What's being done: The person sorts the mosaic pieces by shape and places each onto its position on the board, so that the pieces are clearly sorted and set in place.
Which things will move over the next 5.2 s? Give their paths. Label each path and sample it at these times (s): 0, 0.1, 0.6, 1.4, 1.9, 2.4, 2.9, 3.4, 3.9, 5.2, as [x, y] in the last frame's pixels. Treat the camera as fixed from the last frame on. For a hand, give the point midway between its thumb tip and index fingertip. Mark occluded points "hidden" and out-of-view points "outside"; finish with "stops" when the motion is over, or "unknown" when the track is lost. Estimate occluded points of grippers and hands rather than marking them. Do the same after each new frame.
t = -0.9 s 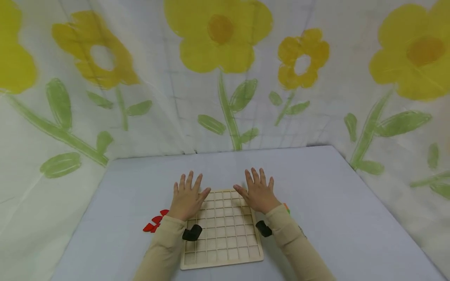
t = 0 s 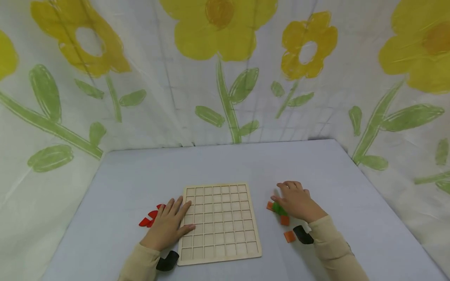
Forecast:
green square tile: hidden hidden [283, 210] [283, 207] [277, 206] [236, 194] [196, 198] [188, 199] stops
right hand: [271, 192] [274, 194] [281, 208] [278, 211] [272, 205] [231, 198] [191, 201] [184, 203] [185, 203] [282, 236]

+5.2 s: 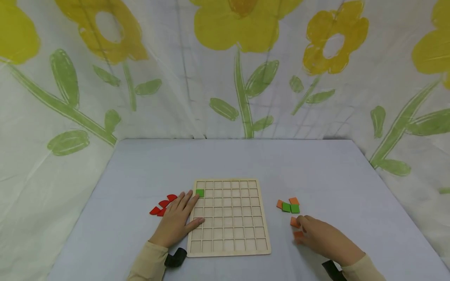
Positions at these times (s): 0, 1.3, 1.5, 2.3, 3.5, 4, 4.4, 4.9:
orange square tile: [299, 237] [271, 204] [260, 198] [216, 192] [209, 193] stops
right hand: [293, 236] [267, 206] [256, 201] [212, 194] [204, 197] [236, 206] [272, 215] [289, 229]

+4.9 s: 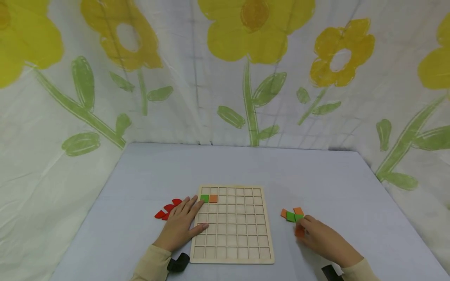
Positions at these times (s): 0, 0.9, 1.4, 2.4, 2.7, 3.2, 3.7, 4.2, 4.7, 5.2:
orange square tile: [300, 232] [296, 229] [277, 214] [228, 197] [224, 198] stops
right hand: [294, 237] [291, 232] [271, 215] [225, 200] [220, 202] [219, 203] [227, 199] [261, 204] [287, 213] [295, 221]

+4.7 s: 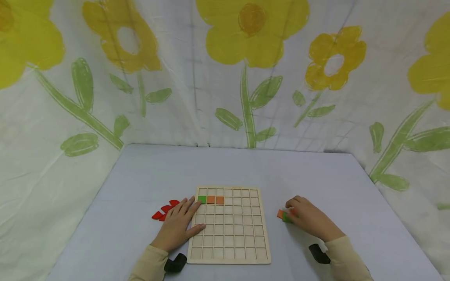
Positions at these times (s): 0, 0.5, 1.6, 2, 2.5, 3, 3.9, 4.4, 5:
green square tile: [296, 219] [296, 219] [292, 216] [270, 205] [237, 200] [229, 200] stops
right hand: [283, 213] [291, 221] [285, 218] [265, 209] [232, 202] [223, 202] [254, 203] [291, 211] [290, 211]

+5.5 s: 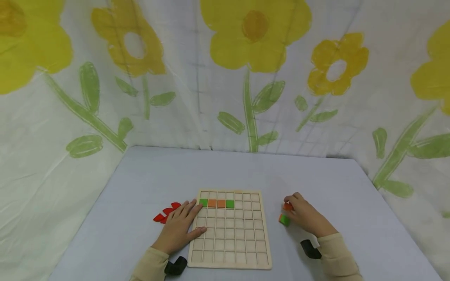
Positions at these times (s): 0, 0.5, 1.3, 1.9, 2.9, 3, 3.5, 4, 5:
orange square tile: [288, 207] [253, 204] [238, 204] stops
green square tile: [285, 220] hidden hidden hidden [286, 220] [286, 220] [273, 209] [253, 203] [248, 205]
right hand: [282, 207] [249, 205] [234, 208] [257, 206] [279, 223] [280, 223] [268, 212] [249, 205] [244, 206]

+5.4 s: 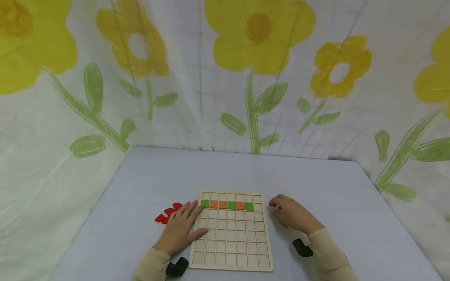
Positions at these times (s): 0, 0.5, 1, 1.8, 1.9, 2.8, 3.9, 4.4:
orange square tile: [283, 221] [283, 221] [284, 219] [259, 208] stops
left hand: [202, 217] [202, 217] [202, 217] [203, 218] [203, 218] [203, 218] [179, 204] [182, 209]
right hand: [268, 209] [280, 222] [279, 220] [256, 210] [255, 210] [258, 207] [257, 211] [257, 210]

